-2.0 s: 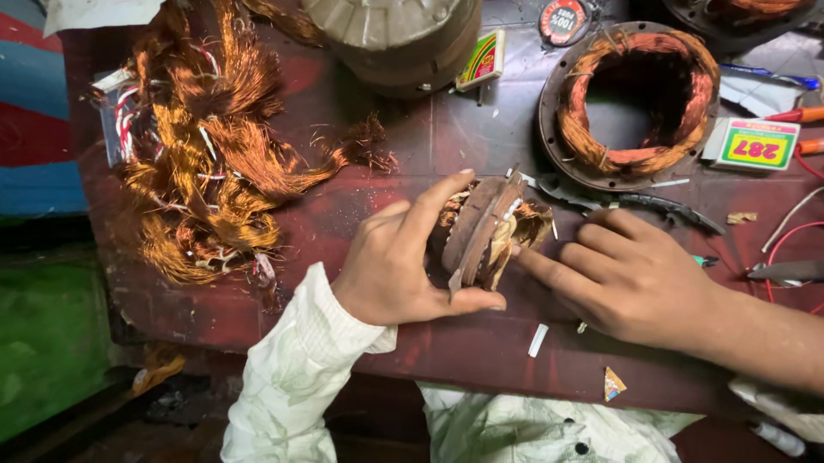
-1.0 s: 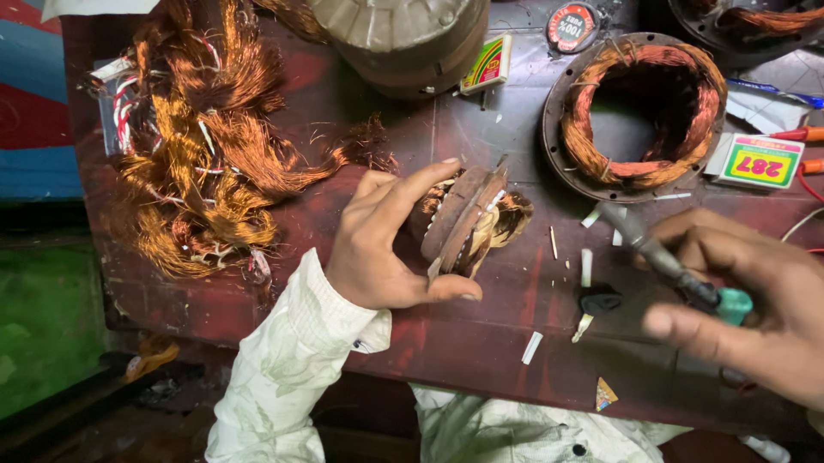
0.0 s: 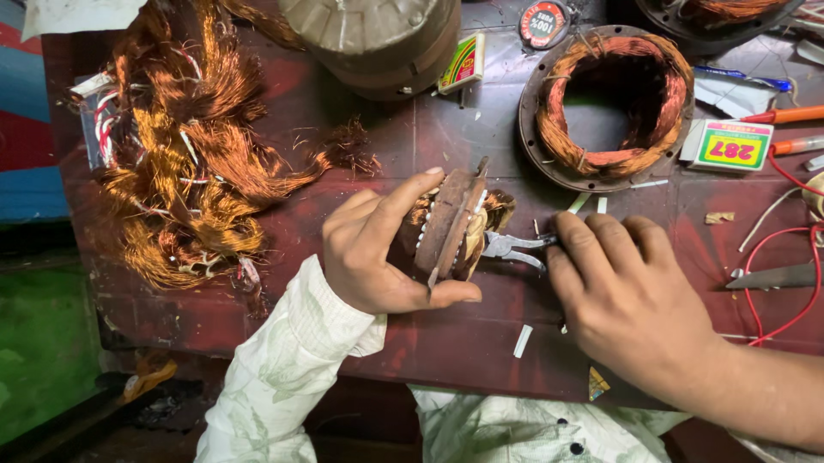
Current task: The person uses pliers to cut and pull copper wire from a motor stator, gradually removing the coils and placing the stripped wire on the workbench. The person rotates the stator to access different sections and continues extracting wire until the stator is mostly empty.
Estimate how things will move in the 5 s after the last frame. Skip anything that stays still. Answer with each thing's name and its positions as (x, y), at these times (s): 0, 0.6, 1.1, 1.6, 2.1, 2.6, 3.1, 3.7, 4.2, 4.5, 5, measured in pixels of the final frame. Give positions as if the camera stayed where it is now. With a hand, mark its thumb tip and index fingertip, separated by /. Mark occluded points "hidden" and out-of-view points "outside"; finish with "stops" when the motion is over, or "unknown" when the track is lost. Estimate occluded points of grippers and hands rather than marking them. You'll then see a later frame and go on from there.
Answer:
small rusty motor stator with copper coils: (453, 226) (451, 229) (453, 229) (452, 230) (450, 228) (460, 235) (468, 238) stops
cutting pliers with green and black handles: (541, 252) (535, 255) (537, 252) (536, 253) (533, 252) (541, 248) (550, 264) stops
left hand: (480, 297)/(423, 171) (477, 298)/(428, 176) (480, 298)/(430, 174) (481, 298)/(432, 175) (475, 293)/(430, 173) (476, 303)/(440, 180) stops
right hand: (577, 296)/(560, 239) (572, 292)/(567, 267) (569, 283)/(569, 241) (575, 291)/(562, 244) (572, 288)/(565, 263) (581, 294)/(568, 251) (588, 304)/(579, 251) (586, 304)/(586, 272) (589, 294)/(593, 259) (592, 284)/(598, 254) (582, 296)/(582, 254)

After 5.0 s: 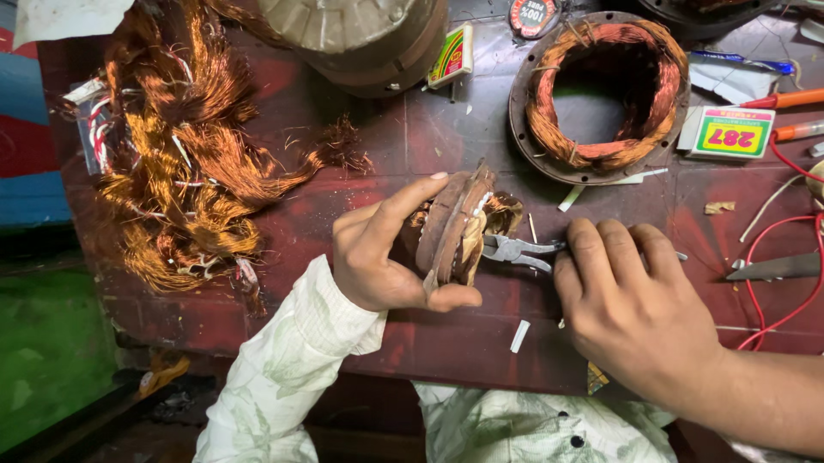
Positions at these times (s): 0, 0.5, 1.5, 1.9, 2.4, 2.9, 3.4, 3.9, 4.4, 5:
small rusty motor stator with copper coils: (460, 229) (458, 227) (461, 225) (459, 226) (470, 233) (459, 237) (460, 238) (448, 233) (435, 223) (455, 227)
cutting pliers with green and black handles: (546, 256) (545, 255) (571, 263) (566, 257) (560, 254) (551, 249) (547, 249) (539, 242) stops
left hand: (481, 301)/(433, 175) (477, 300)/(433, 175) (473, 295)/(428, 169) (475, 298)/(428, 175) (484, 299)/(441, 181) (488, 305)/(429, 196) (488, 305)/(431, 194) (474, 298)/(416, 187) (452, 276)/(397, 169) (475, 294)/(419, 180)
right hand: (581, 289)/(580, 246) (587, 290)/(577, 258) (627, 293)/(594, 254) (616, 269)/(591, 232) (612, 277)/(592, 233) (585, 281)/(585, 236) (576, 276)/(577, 238) (576, 268)/(577, 249) (569, 269)/(560, 241) (568, 269)/(561, 229)

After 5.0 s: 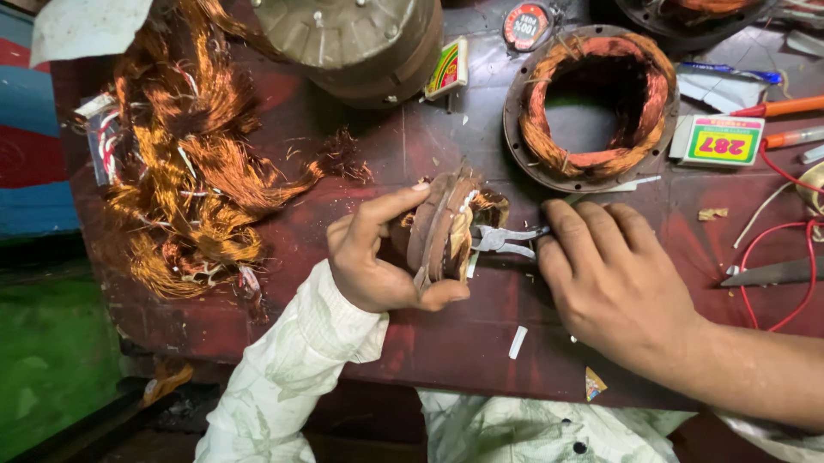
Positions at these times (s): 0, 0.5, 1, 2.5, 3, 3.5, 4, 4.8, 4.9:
small rusty motor stator with copper coils: (448, 230) (452, 229) (444, 228) (447, 215) (441, 206) (435, 235) (443, 240) stops
cutting pliers with green and black handles: (530, 243) (542, 245) (537, 245) (566, 247) (574, 257) (660, 240) stops
left hand: (469, 296)/(413, 186) (474, 298)/(416, 189) (472, 295)/(414, 186) (460, 276)/(404, 173) (443, 271)/(395, 162) (407, 282)/(408, 178) (442, 259)/(417, 175) (447, 305)/(422, 164) (414, 326)/(425, 162)
right hand: (561, 271)/(554, 232) (572, 269)/(574, 230) (577, 275)/(569, 251) (616, 279)/(590, 239) (658, 306)/(581, 246) (553, 260)/(560, 237) (482, 228)/(529, 231) (480, 247)/(500, 198) (486, 270)/(507, 210)

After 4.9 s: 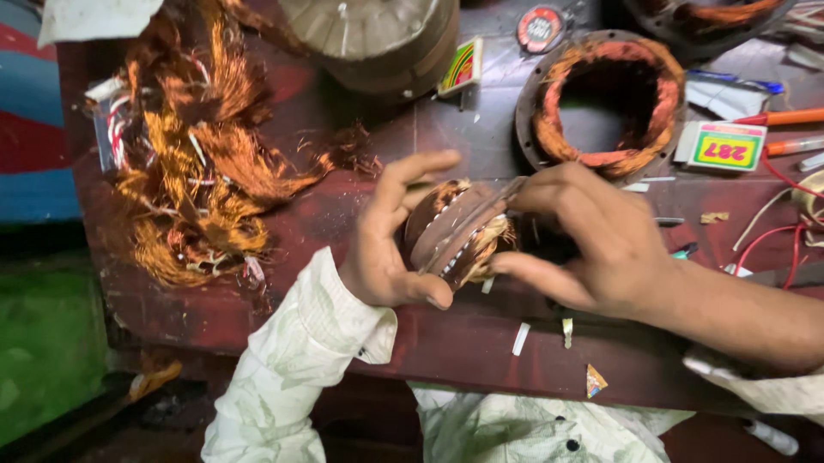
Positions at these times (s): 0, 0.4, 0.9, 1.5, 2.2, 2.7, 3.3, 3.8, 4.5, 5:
small rusty motor stator with copper coils: (461, 233) (454, 234) (450, 217) (471, 220) (460, 211) (476, 219) (485, 226) (496, 225) stops
left hand: (437, 309)/(446, 155) (442, 293)/(440, 145) (408, 238)/(426, 130) (441, 285)/(462, 160) (441, 236)/(448, 153) (449, 232)/(451, 161) (463, 249)/(471, 180) (463, 242)/(474, 174) (461, 229)/(475, 168) (469, 238)/(478, 178)
right hand: (501, 262)/(526, 204) (510, 244)/(510, 203) (505, 247)/(521, 210) (530, 201)/(535, 168) (533, 247)/(498, 230) (535, 253)/(511, 228) (498, 290)/(518, 266) (500, 272)/(545, 265) (493, 262)/(503, 241) (493, 259)/(507, 242)

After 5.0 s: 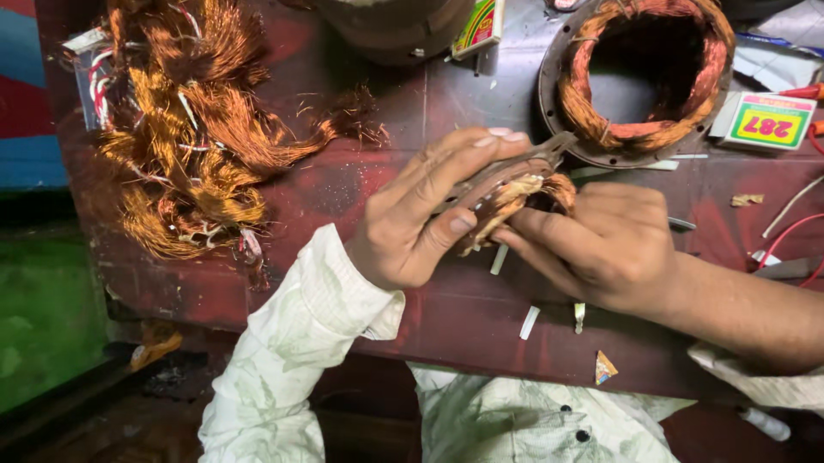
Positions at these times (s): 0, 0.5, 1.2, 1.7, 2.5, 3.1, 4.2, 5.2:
small rusty motor stator with copper coils: (514, 195) (522, 197) (523, 193) (528, 193) (522, 192) (522, 201) (518, 227) (518, 207)
left hand: (479, 214)/(492, 145) (484, 223)/(499, 152) (487, 216)/(493, 146) (491, 221)/(499, 146) (493, 213)/(490, 138) (500, 234)/(507, 156) (495, 342)/(527, 259) (447, 224)/(448, 209)
right hand: (502, 237)/(519, 219) (517, 224)/(534, 215) (513, 227)/(530, 209) (517, 215)/(537, 202) (522, 232)/(527, 202) (533, 242)/(540, 212) (538, 268)/(543, 248) (558, 236)/(525, 231)

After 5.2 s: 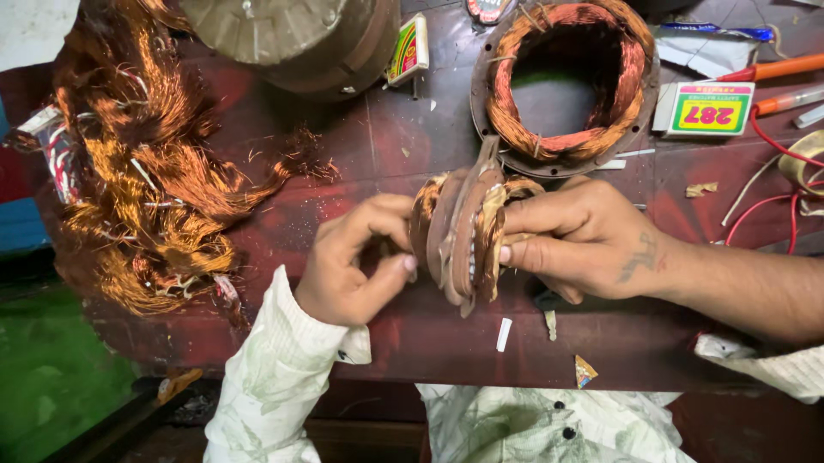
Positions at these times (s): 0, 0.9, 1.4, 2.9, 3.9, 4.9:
small rusty motor stator with copper coils: (469, 229) (457, 267) (460, 258) (447, 221) (450, 246) (448, 258)
left hand: (404, 253)/(399, 241) (396, 277)/(384, 265) (412, 263)/(381, 227) (422, 290)/(399, 164) (482, 328)/(421, 193) (469, 333)/(418, 216)
right hand: (510, 254)/(480, 251) (533, 294)/(530, 276) (526, 282)/(526, 267) (506, 201)/(489, 160) (522, 247)/(492, 224) (525, 248)/(497, 222)

